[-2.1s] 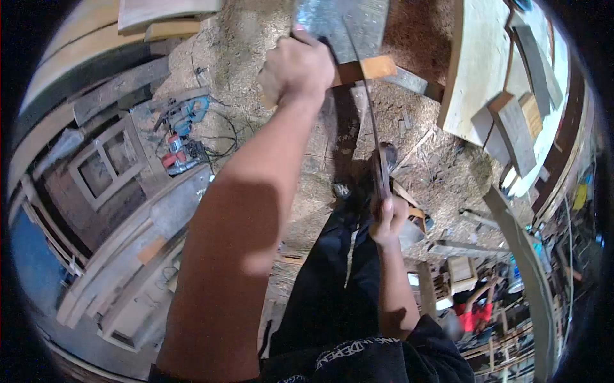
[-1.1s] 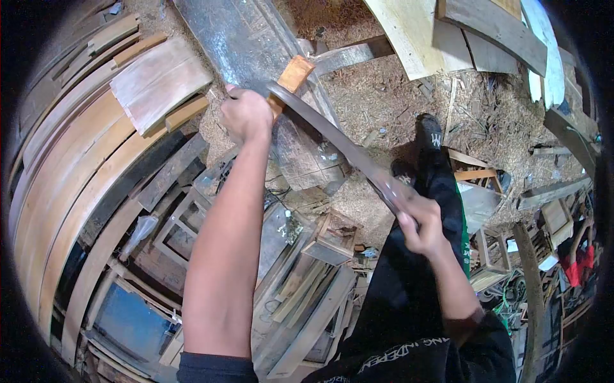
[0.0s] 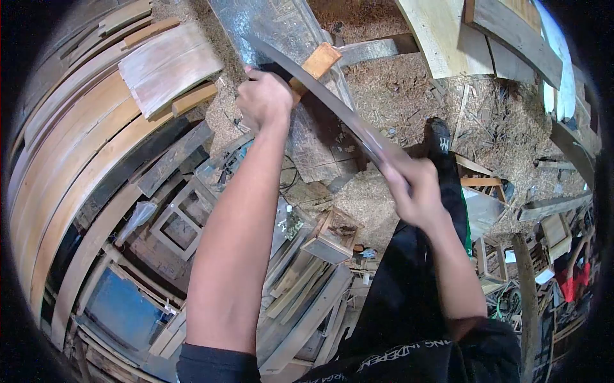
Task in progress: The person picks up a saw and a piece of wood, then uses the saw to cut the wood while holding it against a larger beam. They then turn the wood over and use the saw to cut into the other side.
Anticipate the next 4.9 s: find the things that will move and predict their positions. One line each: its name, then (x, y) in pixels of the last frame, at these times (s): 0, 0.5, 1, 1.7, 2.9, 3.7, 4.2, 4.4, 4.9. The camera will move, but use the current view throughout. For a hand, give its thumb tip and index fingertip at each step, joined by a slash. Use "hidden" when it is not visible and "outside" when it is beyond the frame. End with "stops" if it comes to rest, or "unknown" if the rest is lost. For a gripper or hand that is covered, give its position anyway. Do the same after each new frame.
hand saw: (341, 110) (326, 94) (379, 128) (370, 99) (406, 197) (405, 195) (389, 191) (394, 198) (410, 211)
short orange-brown wood piece: (297, 85) (303, 79) (306, 88) (294, 63) (334, 153) (336, 153) (334, 155) (340, 157) (335, 154)
left hand: (246, 65)/(259, 87) (249, 67)/(264, 85) (248, 68)/(266, 86) (246, 66)/(249, 76) (340, 163)/(320, 151) (338, 161)/(328, 153) (339, 164)/(326, 155) (341, 166)/(328, 157) (339, 161)/(329, 157)
right hand: (385, 166)/(389, 175) (377, 147)/(390, 165) (420, 197)/(430, 209) (425, 165)/(425, 178) (446, 222)/(443, 203) (447, 220)/(443, 201) (433, 214)/(427, 194) (429, 221)/(423, 202) (443, 231)/(439, 219)

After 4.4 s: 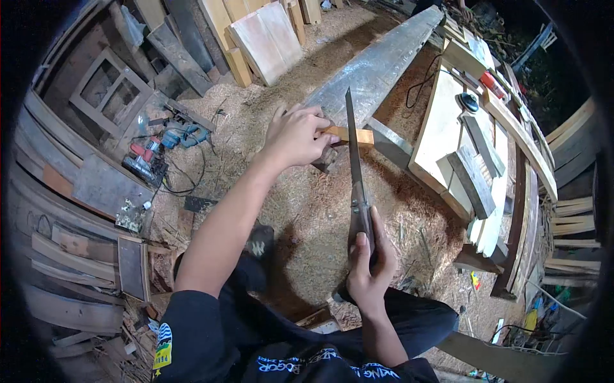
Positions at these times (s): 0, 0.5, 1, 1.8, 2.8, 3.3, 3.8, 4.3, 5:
hand saw: (357, 177) (363, 198) (365, 194) (362, 174) (369, 200) (368, 202) (370, 201) (370, 196) (369, 184)
right hand: (362, 236)/(371, 208) (371, 256)/(384, 226) (378, 251)/(389, 222) (370, 229)/(382, 198) (378, 259)/(391, 230) (377, 261)/(390, 233) (378, 261)/(391, 232) (380, 245)/(389, 215) (375, 234)/(389, 204)

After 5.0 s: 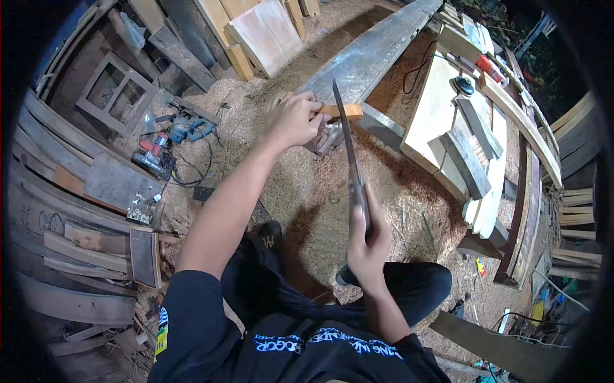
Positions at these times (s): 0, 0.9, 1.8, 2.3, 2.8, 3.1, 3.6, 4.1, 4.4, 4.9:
hand saw: (352, 161) (348, 147) (354, 161) (354, 168) (353, 174) (348, 134) (367, 179) (365, 185) (358, 173) (351, 158)
right hand: (359, 208)/(372, 179) (353, 193)/(363, 165) (363, 210)/(373, 182) (362, 220)/(374, 193) (361, 223)/(375, 195) (356, 176)/(365, 152) (378, 230)/(386, 202) (376, 237)/(385, 210) (367, 225)/(375, 200) (358, 206)/(373, 179)

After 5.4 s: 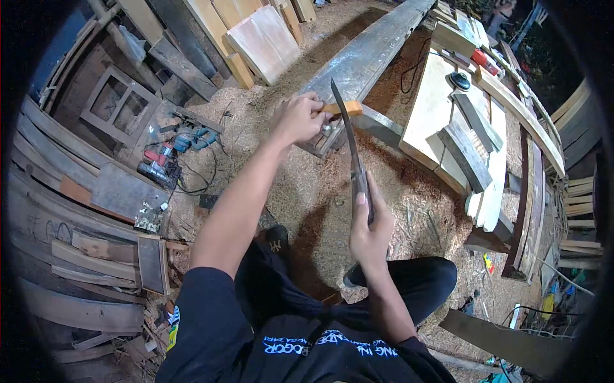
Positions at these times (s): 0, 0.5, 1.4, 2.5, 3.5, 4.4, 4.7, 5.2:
hand saw: (354, 151) (353, 143) (348, 127) (355, 165) (354, 154) (354, 160) (353, 150) (353, 152)
right hand: (361, 192)/(371, 168) (362, 186)/(370, 163) (356, 167)/(363, 147) (365, 214)/(370, 189) (363, 194)/(369, 173) (363, 204)/(373, 181) (362, 196)/(368, 176) (361, 195)/(366, 176)

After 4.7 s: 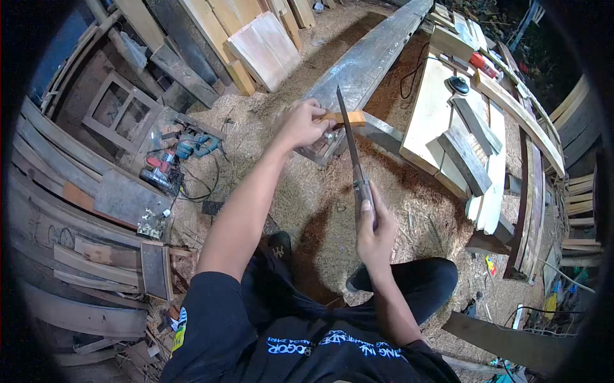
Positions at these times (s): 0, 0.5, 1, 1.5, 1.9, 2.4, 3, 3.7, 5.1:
hand saw: (355, 158) (355, 159) (353, 162) (353, 159) (353, 172) (354, 168) (351, 137) (354, 160) (352, 144)
right hand: (364, 203)/(369, 183) (363, 202)/(368, 183) (360, 202)/(369, 179) (360, 198)/(368, 176) (361, 216)/(371, 192) (361, 211)/(371, 188) (359, 171)/(364, 153) (363, 202)/(369, 181) (361, 179)/(369, 156)

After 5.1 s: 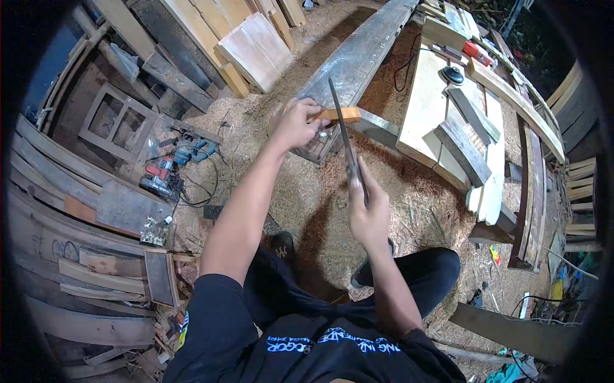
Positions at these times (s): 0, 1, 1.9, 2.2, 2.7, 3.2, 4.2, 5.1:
hand saw: (346, 142) (344, 133) (345, 139) (352, 154) (349, 136) (346, 134) (352, 165) (351, 166)
right hand: (357, 177)/(364, 153) (354, 169)/(356, 150) (354, 181)/(358, 163) (362, 197)/(365, 175) (359, 175)/(363, 153) (356, 175)/(358, 156) (363, 202)/(371, 175) (361, 210)/(365, 187)

